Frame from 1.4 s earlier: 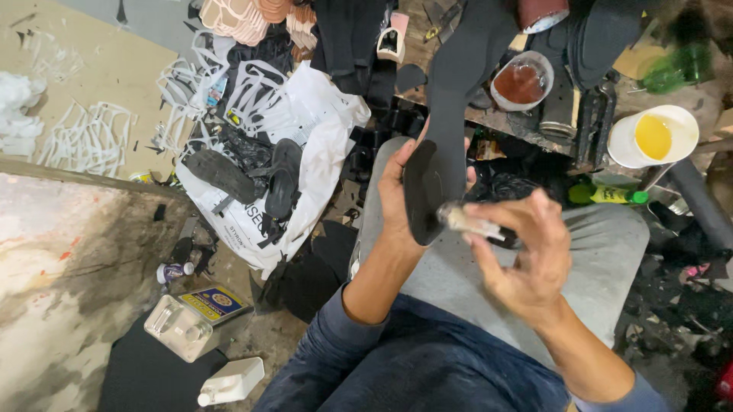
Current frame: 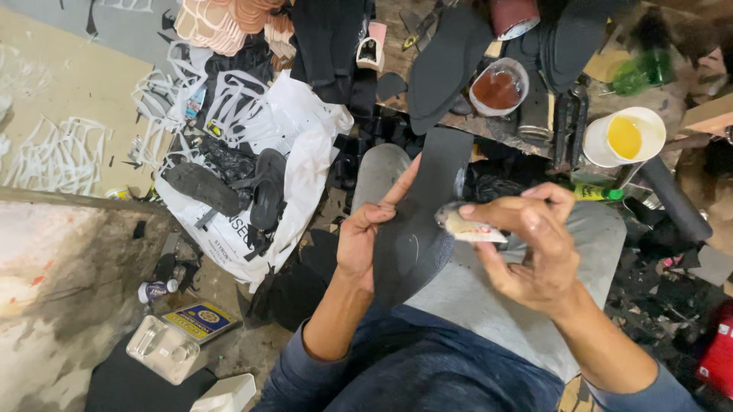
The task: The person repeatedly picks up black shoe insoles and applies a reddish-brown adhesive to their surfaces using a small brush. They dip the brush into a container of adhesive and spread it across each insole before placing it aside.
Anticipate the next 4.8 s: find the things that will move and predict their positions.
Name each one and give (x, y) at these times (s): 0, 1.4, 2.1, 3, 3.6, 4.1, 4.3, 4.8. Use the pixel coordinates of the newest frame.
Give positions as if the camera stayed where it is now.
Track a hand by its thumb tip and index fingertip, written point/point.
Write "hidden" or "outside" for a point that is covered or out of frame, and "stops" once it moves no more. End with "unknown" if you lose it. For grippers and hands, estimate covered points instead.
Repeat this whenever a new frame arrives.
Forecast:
small white glue brush: (470, 227) (509, 154) (535, 90) (489, 146) (470, 191) (422, 249) (493, 160) (447, 218)
black pointed insole: (421, 220) (433, 239) (395, 226) (432, 225) (429, 228) (432, 211) (434, 225) (423, 203)
left hand: (387, 215)/(428, 163) (393, 247)/(445, 187) (374, 215)/(400, 170) (408, 208)/(442, 168) (407, 207)/(440, 168) (407, 206)/(441, 170) (411, 209)/(443, 173) (396, 193)/(424, 156)
right hand: (480, 221)/(534, 192) (493, 168)/(587, 95) (534, 102)/(584, 42) (478, 170)/(554, 110) (462, 208)/(528, 160) (440, 246)/(481, 194) (477, 184)/(541, 130) (438, 241)/(472, 199)

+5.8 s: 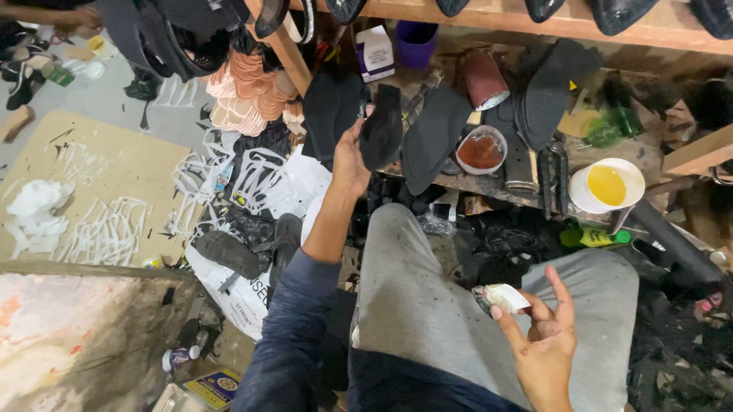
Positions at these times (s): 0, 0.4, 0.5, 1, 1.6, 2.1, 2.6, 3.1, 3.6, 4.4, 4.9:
small white glue brush: (500, 299) (508, 303) (508, 301) (515, 304) (529, 248) (534, 245) (513, 236) (516, 236) (513, 232) (497, 142) (458, 239)
black pointed insole: (434, 135) (434, 135) (434, 135) (434, 135) (434, 135) (434, 135) (434, 135) (426, 131) (410, 286) (392, 294) (444, 234)
small beige heel piece: hidden hidden hidden (358, 119) (444, 246) hidden hidden hidden hidden hidden hidden
left hand: (356, 128)/(367, 118) (353, 150)/(351, 121) (349, 147)/(356, 116) (355, 133)/(360, 106) (445, 247)/(438, 237) (460, 253)/(462, 234) (427, 136)/(406, 116) (418, 131)/(400, 110) (394, 258)/(417, 250) (383, 275)/(398, 247) (432, 221)/(444, 188)
right hand: (493, 311)/(548, 270) (501, 314)/(551, 273) (501, 314)/(550, 274) (509, 317)/(560, 280) (519, 255)/(558, 238) (524, 253)/(563, 239) (506, 244)/(541, 227) (508, 244)/(540, 225) (506, 238)/(543, 210) (498, 156)/(507, 102) (463, 251)/(512, 191)

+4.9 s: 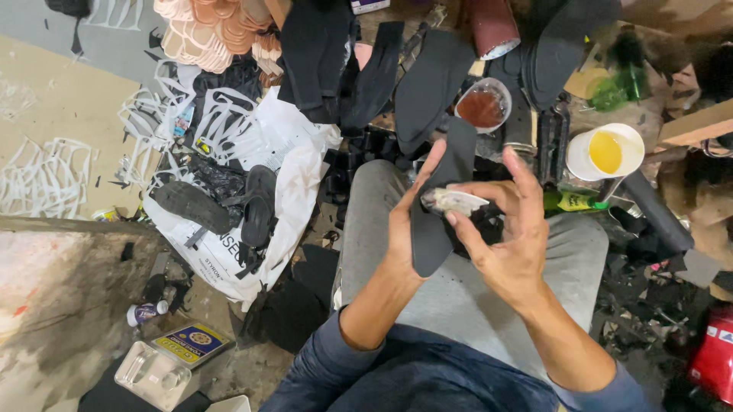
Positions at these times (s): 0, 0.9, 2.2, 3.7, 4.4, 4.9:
small white glue brush: (454, 203) (425, 296) (527, 191) (476, 242) (501, 227) (489, 209)
black pointed insole: (439, 197) (435, 201) (435, 224) (456, 227) (445, 214) (445, 211)
left hand: (423, 181)/(439, 145) (419, 177)/(437, 140) (389, 190)/(437, 182) (422, 222)/(445, 196) (408, 211)/(437, 183) (403, 210)/(429, 181)
right hand: (457, 215)/(519, 153) (435, 287)/(477, 252) (529, 210)/(534, 164) (475, 243)/(509, 218) (486, 240)/(555, 208) (483, 230)/(551, 200)

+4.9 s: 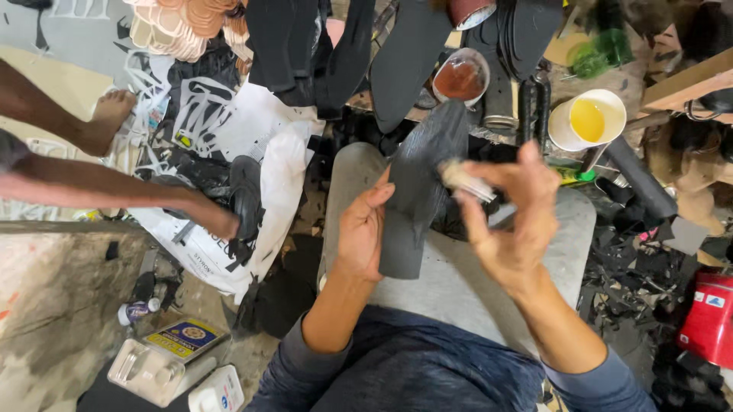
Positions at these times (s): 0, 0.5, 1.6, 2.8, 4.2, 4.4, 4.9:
small white glue brush: (466, 181) (415, 286) (427, 240) (397, 291) (429, 203) (408, 254) (474, 232)
black pointed insole: (420, 185) (408, 162) (426, 194) (399, 173) (422, 188) (415, 183) (348, 129)
left hand: (381, 188)/(408, 157) (366, 166)/(390, 135) (350, 165)/(434, 145) (388, 166)/(401, 153) (396, 173)/(424, 163) (395, 177)/(422, 157) (313, 131)/(341, 109)
right hand: (463, 203)/(527, 165) (423, 283)/(473, 280) (439, 242)/(451, 220) (411, 282)/(441, 277) (417, 244)/(445, 208) (415, 252)/(441, 216) (460, 250)/(528, 202)

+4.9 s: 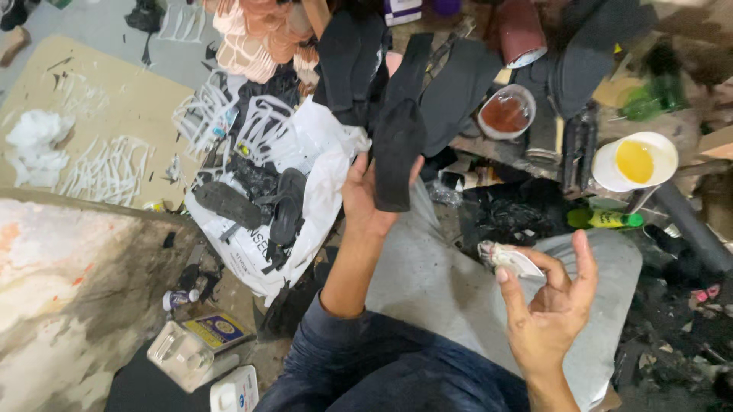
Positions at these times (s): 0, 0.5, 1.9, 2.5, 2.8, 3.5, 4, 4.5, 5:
small white glue brush: (510, 260) (519, 264) (515, 104) (524, 100) (524, 99) (457, 217) (447, 236) (452, 258) (433, 281)
black pointed insole: (397, 151) (376, 70) stops
black pointed insole: (452, 92) (452, 92) (398, 242) (397, 257) (402, 260) (451, 211) (453, 210) (438, 202) (428, 194)
left hand: (364, 151)/(392, 133) (425, 107)/(422, 91) (376, 213)/(405, 190) (401, 237)/(416, 210) (383, 236)/(400, 195) (438, 194)/(454, 159) (441, 191)/(459, 156) (423, 178)/(438, 145) (414, 181)/(429, 147)
right hand: (494, 276)/(568, 236) (510, 274)/(580, 242) (518, 116)/(546, 54) (524, 113)/(550, 48) (525, 111)/(554, 48) (462, 226)/(518, 161) (451, 250)/(498, 193) (453, 267)/(504, 236) (441, 280)/(489, 237)

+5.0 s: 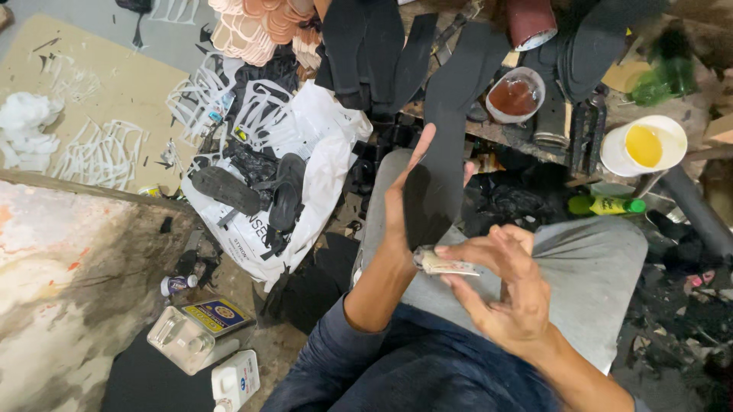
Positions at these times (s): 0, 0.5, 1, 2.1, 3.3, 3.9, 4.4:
small white glue brush: (444, 263) (465, 219) (503, 204) (514, 114) (455, 212) (438, 239) (438, 263)
black pointed insole: (436, 177) (442, 188) (423, 194) (432, 205) (450, 210) (447, 206) (437, 190)
left hand: (422, 164)/(436, 130) (422, 167)/(440, 132) (399, 166)/(446, 154) (402, 185)/(428, 152) (374, 168)/(451, 155) (374, 166)/(453, 153) (366, 158)/(441, 145)
right hand: (450, 263)/(505, 218) (459, 239)/(521, 195) (491, 223)/(573, 163) (506, 136)/(572, 69) (454, 235)/(493, 190) (442, 245)/(484, 199) (438, 277)/(461, 240)

